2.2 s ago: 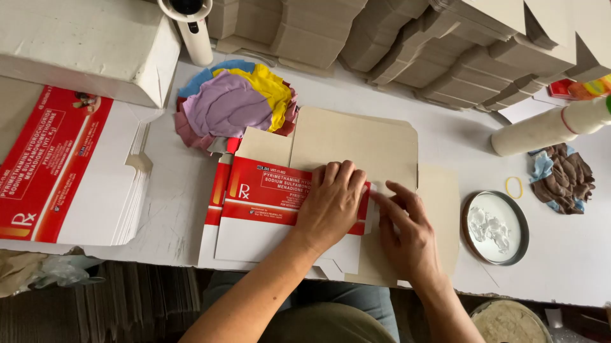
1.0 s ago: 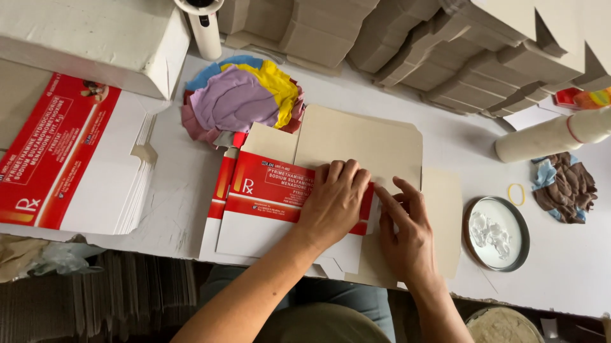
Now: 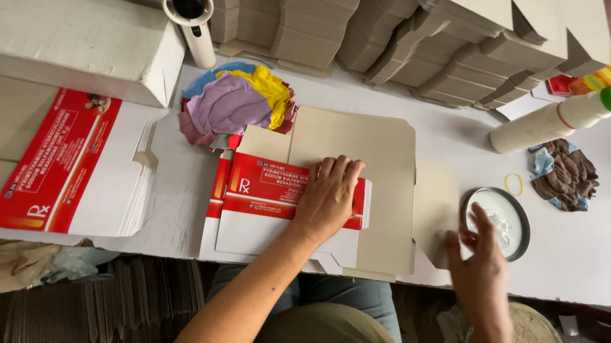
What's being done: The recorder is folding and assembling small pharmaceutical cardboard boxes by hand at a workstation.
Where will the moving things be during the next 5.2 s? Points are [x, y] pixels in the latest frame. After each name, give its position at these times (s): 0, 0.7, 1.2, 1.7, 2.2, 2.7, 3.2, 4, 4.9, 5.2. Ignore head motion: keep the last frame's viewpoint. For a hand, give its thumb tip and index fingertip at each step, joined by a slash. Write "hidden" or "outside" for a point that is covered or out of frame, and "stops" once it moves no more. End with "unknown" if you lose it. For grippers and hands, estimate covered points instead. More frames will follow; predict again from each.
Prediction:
red and white medicine carton: [329, 191] [320, 189] [323, 186] [324, 187] [322, 189] [326, 193] [318, 196] hidden hidden hidden
red and white medicine carton: hidden hidden hidden hidden hidden outside [406, 26] [335, 184] [345, 181] [349, 182]
left hand: [345, 184]/[358, 167] [358, 185]/[357, 174] [374, 206]/[369, 179] [368, 222]/[367, 176] [367, 221]/[370, 181] [369, 229]/[369, 181] [361, 227]/[360, 179] [256, 162]/[252, 126] [306, 217]/[305, 171] [309, 209]/[287, 153]
right hand: [458, 231]/[480, 203] [378, 210]/[385, 176] [348, 237]/[393, 172] [351, 237]/[394, 173] [350, 237]/[394, 173] [388, 155]/[436, 77] [433, 117]/[455, 78] [349, 232]/[374, 176] [350, 244]/[382, 178] [350, 245]/[384, 175]

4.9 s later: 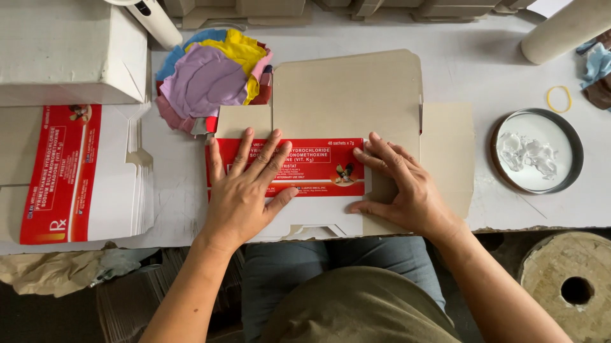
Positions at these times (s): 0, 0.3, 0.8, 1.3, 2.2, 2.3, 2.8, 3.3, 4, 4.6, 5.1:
red and white medicine carton: [329, 148] [334, 148] [332, 148] [329, 156] [331, 156] [333, 156] [329, 155] [322, 156] stops
left hand: [298, 193]/[288, 144] [299, 184]/[264, 128] [287, 165]/[258, 121] [351, 149]/[342, 140] [360, 152]/[342, 140] [361, 151]/[342, 140] [359, 151]/[348, 139] [355, 153]/[347, 139] [355, 150]/[346, 142] [355, 148]/[345, 142] [352, 147]/[345, 143]
right hand: [351, 213]/[372, 136] [351, 213]/[373, 132] [350, 213]/[376, 132] [404, 199]/[455, 124] [484, 176]/[512, 151] [483, 178]/[506, 158] [418, 185]/[420, 158] [382, 169]/[366, 146] [391, 218]/[365, 192] [401, 223]/[381, 202] [368, 232]/[371, 189]

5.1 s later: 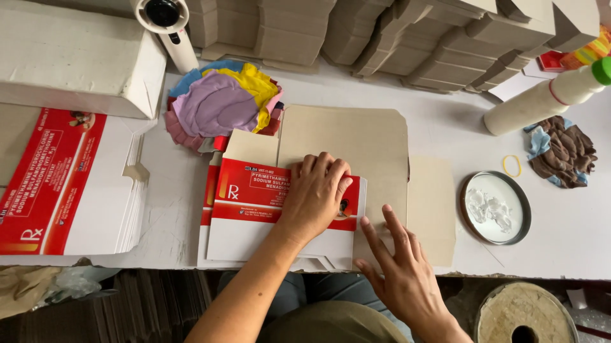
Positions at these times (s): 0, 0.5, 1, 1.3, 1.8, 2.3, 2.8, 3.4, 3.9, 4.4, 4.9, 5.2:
red and white medicine carton: [323, 187] [325, 188] [312, 189] [314, 184] [317, 183] [318, 182] [317, 188] [314, 195] [324, 226] hidden hidden hidden
red and white medicine carton: hidden hidden hidden hidden hidden hidden hidden outside [362, 91] [336, 181] [339, 179] [343, 177]
left hand: [350, 180]/[344, 176] [350, 183]/[345, 177] [350, 186]/[343, 176] [354, 191]/[345, 174] [357, 188]/[345, 172] [356, 187]/[344, 171] [362, 195]/[346, 177] [358, 227]/[356, 183] [354, 214]/[349, 179] [248, 167]/[243, 138] [297, 194]/[278, 150] [300, 200]/[286, 153]
right hand: [358, 262]/[365, 221] [432, 229]/[461, 195] [368, 216]/[371, 183] [368, 208]/[368, 176] [341, 233]/[374, 173] [340, 232]/[373, 171] [337, 244]/[377, 176] [439, 52]/outside [398, 188]/[386, 168] [357, 222]/[378, 176] [348, 236]/[377, 179] [349, 238]/[380, 180]

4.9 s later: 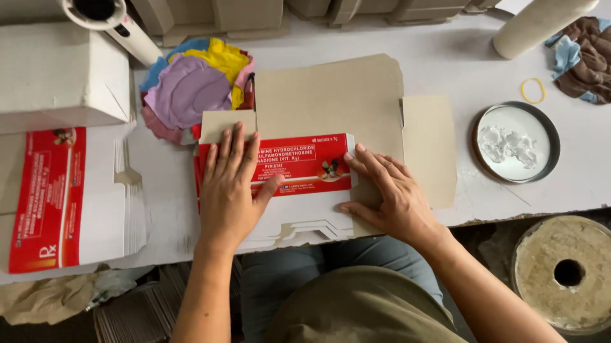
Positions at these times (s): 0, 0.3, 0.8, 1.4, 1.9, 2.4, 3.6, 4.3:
red and white medicine carton: [320, 152] [324, 149] [326, 152] [321, 148] [314, 139] [319, 142] [315, 158] [317, 157]

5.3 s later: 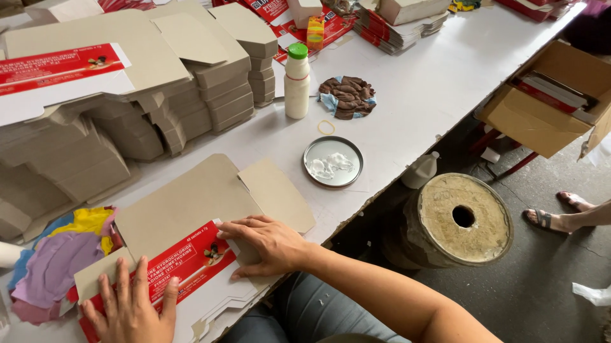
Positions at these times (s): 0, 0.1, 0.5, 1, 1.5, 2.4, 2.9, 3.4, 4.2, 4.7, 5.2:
red and white medicine carton: [191, 242] [194, 241] [192, 241] [196, 252] [199, 249] [196, 254] [183, 253] [186, 248] [185, 251] stops
left hand: [177, 282]/[144, 259] [177, 282]/[143, 259] [177, 281]/[143, 260] [173, 284]/[136, 266] [190, 280]/[144, 262] [204, 237]/[186, 228] [200, 233]/[188, 233] stops
right hand: [236, 279]/[219, 220] [237, 279]/[220, 219] [236, 278]/[221, 219] [236, 282]/[221, 227] [239, 289]/[220, 222] [235, 291]/[219, 227] [319, 189]/[328, 155] [319, 194]/[323, 166] [225, 233]/[201, 225] [235, 239]/[206, 231] [253, 261]/[221, 253]

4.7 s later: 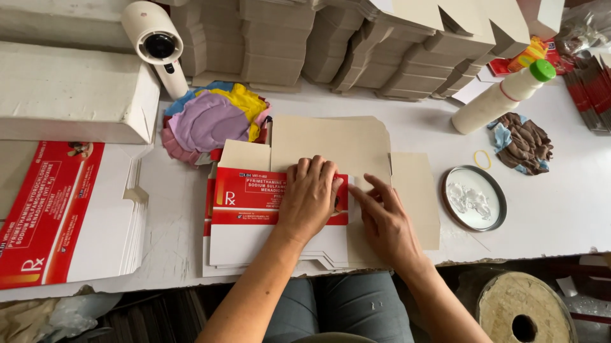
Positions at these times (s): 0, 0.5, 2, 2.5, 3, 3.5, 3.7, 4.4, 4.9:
red and white medicine carton: [320, 191] [322, 192] [307, 194] [308, 188] [307, 198] [303, 193] [306, 192] hidden hidden
red and white medicine carton: [411, 10] [411, 10] [411, 10] [411, 10] [411, 10] outside outside [343, 173] [332, 187]
left hand: [341, 180]/[333, 172] [343, 179]/[333, 174] [340, 181]/[336, 171] [352, 191]/[337, 175] [356, 206]/[353, 173] [355, 201]/[348, 172] [353, 200]/[346, 172] [283, 152]/[280, 127] [254, 164]/[246, 138]
right hand: [366, 208]/[352, 185] [368, 238]/[353, 213] [358, 203]/[363, 170] [333, 232]/[368, 166] [337, 210]/[363, 128] [376, 19]/outside [394, 18]/outside [359, 199]/[376, 150] [339, 225]/[366, 164]

